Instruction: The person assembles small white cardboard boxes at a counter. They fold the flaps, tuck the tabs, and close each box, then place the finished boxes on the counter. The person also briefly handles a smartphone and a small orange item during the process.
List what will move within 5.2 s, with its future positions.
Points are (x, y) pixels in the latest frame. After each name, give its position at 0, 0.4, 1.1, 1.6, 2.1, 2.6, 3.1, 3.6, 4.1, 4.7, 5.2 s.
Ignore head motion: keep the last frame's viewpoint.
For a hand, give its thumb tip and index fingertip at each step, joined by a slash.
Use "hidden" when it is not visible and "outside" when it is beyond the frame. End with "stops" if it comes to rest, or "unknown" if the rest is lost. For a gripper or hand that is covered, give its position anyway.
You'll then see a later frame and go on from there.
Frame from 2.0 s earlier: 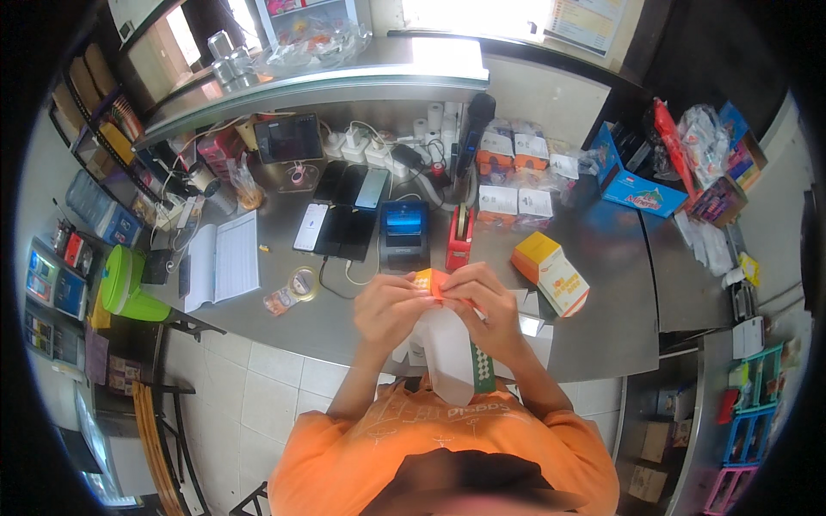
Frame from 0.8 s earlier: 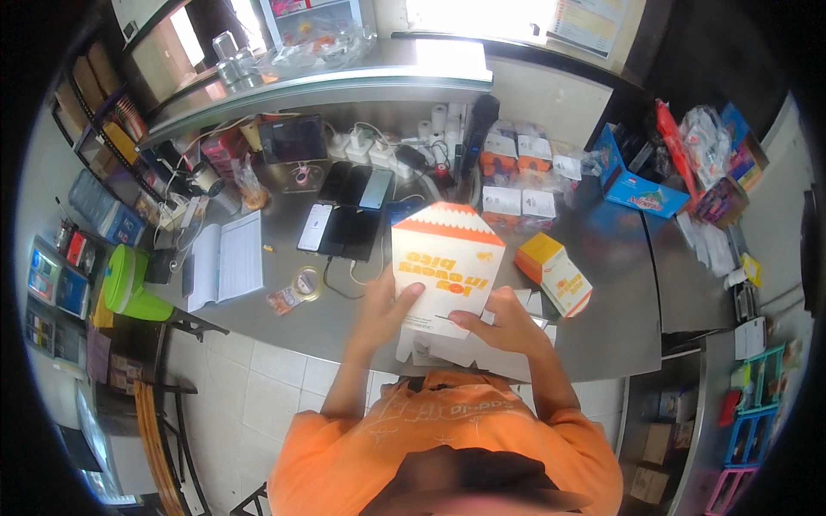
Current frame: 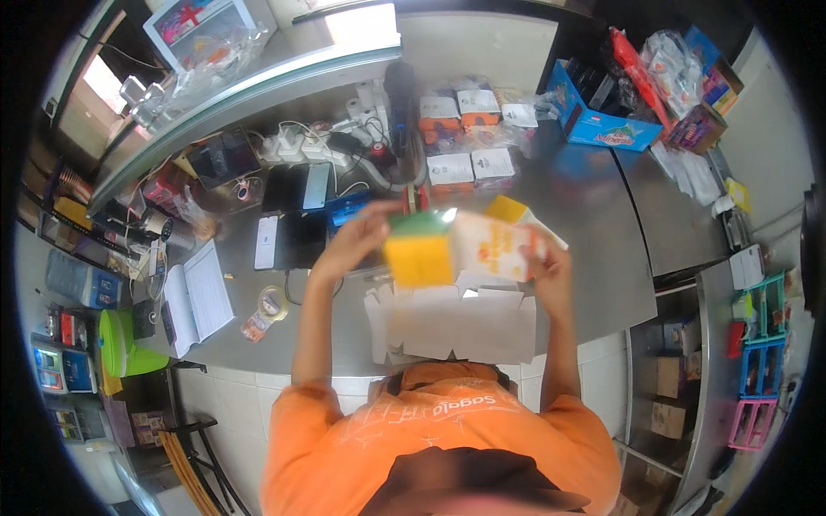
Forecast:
white, yellow and orange printed cardboard box: (458, 252) (528, 231) (536, 248) (528, 236) (519, 243) stops
white, yellow and orange printed cardboard box: (452, 324) (452, 324) (452, 324) (452, 324) (452, 324) (456, 310) (434, 308) (428, 303) (422, 307) (412, 299) (400, 288)
left hand: (395, 232)/(399, 203) (506, 207)/(501, 188) (527, 250)/(534, 223) (507, 242)/(513, 228) (411, 328)/(403, 303) (407, 314)/(389, 292) (406, 306)/(405, 292) (411, 308)/(386, 297) (410, 301)/(382, 275) (399, 310)/(400, 301) (367, 281)/(354, 273)
right hand: (523, 249)/(520, 230) (561, 252)/(570, 238) (551, 275)/(565, 264) (518, 262)/(537, 233) (503, 250)/(511, 234) (419, 294)/(418, 289) (415, 275)/(415, 267) (405, 300)/(402, 294) (414, 302)/(413, 295) (400, 294)/(392, 280) (436, 260)/(449, 244)

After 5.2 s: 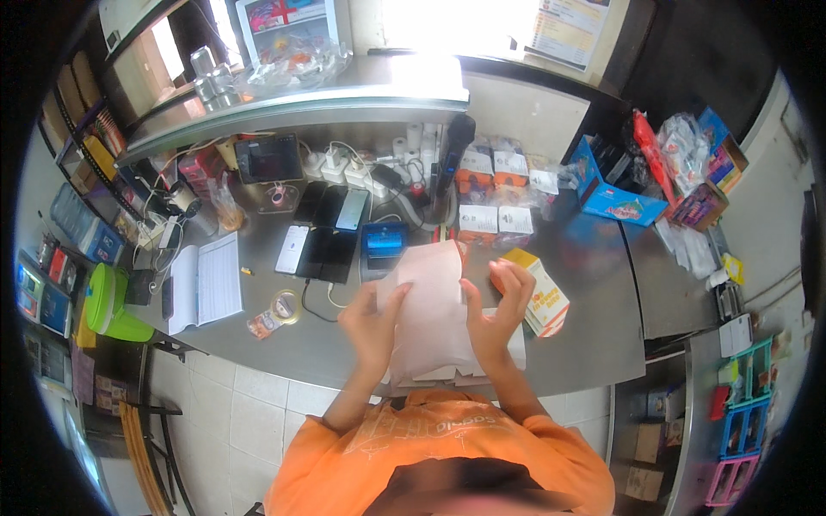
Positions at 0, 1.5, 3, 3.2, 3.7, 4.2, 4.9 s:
white, yellow and orange printed cardboard box: (430, 307) (462, 316) (376, 300) (397, 290) (394, 351) (364, 318) (367, 331)
left hand: (406, 293)/(395, 284) (425, 306)/(417, 301) (275, 283)/(255, 285) (420, 318)/(403, 291) (423, 319)/(414, 305) (423, 310)/(418, 301) (418, 314)/(415, 299)
right hand: (474, 281)/(488, 269) (438, 317)/(447, 302) (444, 322)/(438, 301) (456, 311)/(447, 283) (441, 312)/(442, 299) (437, 313)/(439, 305) (442, 310)/(444, 306)

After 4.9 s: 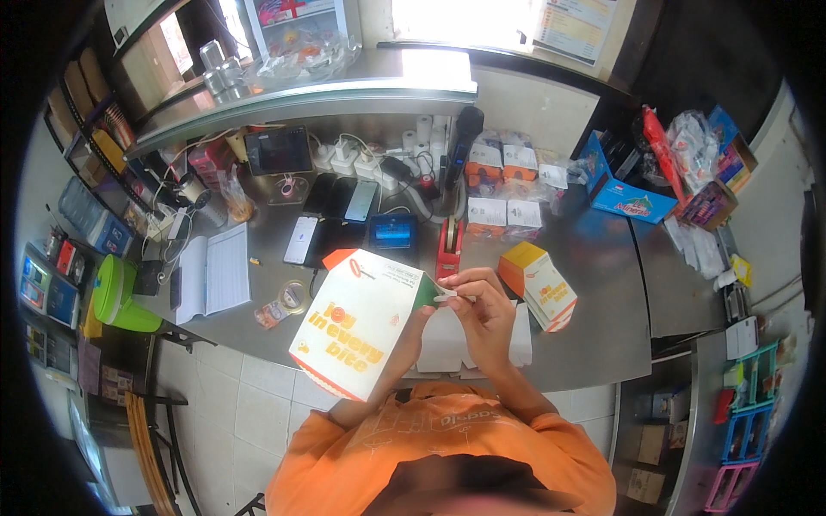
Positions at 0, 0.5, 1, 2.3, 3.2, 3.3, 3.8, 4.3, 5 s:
white, yellow and orange printed cardboard box: (372, 319) (376, 291) (374, 295) (380, 312) (459, 283) (474, 284) (502, 299) (508, 315) (467, 341)
left hand: (424, 304)/(421, 289) (429, 300)/(421, 288) (415, 299)/(403, 290) (427, 313)/(419, 289) (397, 283)/(395, 270) (412, 291)/(420, 280) (426, 298)/(424, 287) (433, 304)/(435, 295) (448, 325)/(419, 298)
right hand: (448, 300)/(450, 295) (448, 299)/(453, 292) (437, 308)/(438, 308) (433, 313)/(444, 290) (448, 307)/(454, 287) (445, 308)/(443, 287) (457, 294)/(465, 278) (451, 295)/(455, 278) (448, 310)/(448, 292)

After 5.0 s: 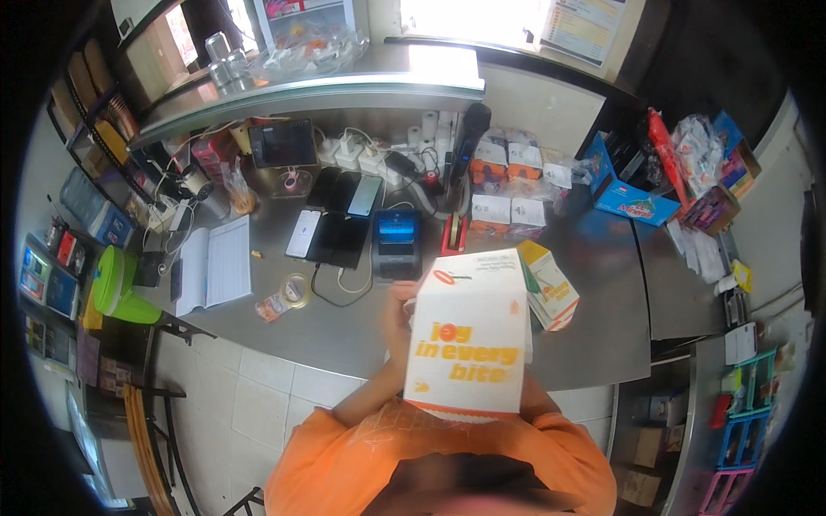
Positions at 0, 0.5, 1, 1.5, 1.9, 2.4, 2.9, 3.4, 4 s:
white, yellow and orange printed cardboard box: (470, 332) (456, 335) (408, 314) (461, 244) (445, 303) (474, 292) (474, 297) (469, 302) (446, 331)
left hand: (451, 315)/(422, 286) (447, 318)/(420, 290) (378, 294)/(365, 288) (423, 296)/(432, 273) (418, 287)/(418, 279) (429, 293)/(428, 282) (431, 297)/(428, 290) (420, 291)/(418, 280) (416, 288)/(410, 284)
right hand: (451, 299)/(452, 281) (447, 298)/(448, 280) (478, 278)/(467, 263) (498, 257)/(487, 249) (462, 278)/(467, 277) (440, 300)/(440, 278) (439, 299)/(441, 283) (445, 297)/(445, 283) (450, 292)/(444, 288)

